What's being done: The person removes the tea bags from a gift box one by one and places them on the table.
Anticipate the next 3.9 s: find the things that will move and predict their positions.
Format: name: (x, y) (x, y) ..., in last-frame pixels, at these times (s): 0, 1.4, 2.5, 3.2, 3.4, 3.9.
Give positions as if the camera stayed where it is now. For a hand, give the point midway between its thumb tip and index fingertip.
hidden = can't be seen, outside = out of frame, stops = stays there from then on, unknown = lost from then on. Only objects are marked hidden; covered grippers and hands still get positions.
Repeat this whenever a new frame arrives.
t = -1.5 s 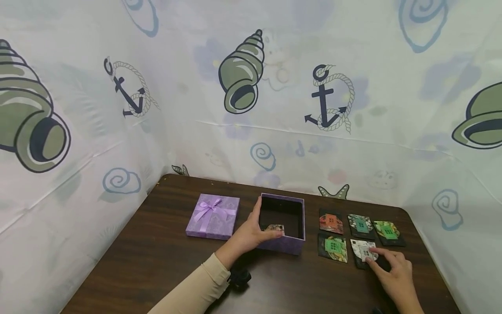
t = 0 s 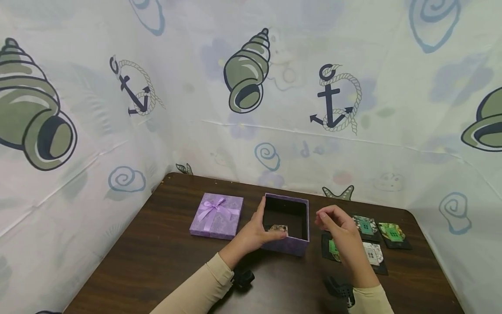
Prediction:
right hand: (313, 214) (271, 196) (262, 219) (262, 224) (263, 226) (265, 227)

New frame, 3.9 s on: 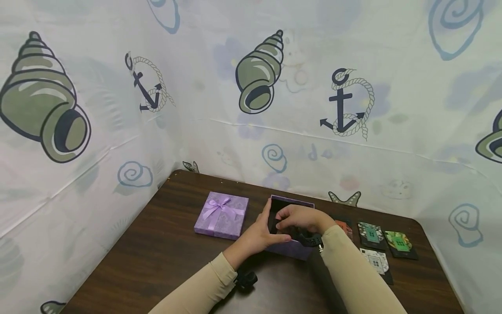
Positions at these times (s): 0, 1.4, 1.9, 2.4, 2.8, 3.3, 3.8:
beige and black tea bag: (282, 231) (291, 220) (310, 220) (334, 232) (341, 244) (369, 253) (421, 273)
right hand: (270, 229) (284, 212) (305, 218) (334, 229) (343, 242) (369, 250) (425, 270)

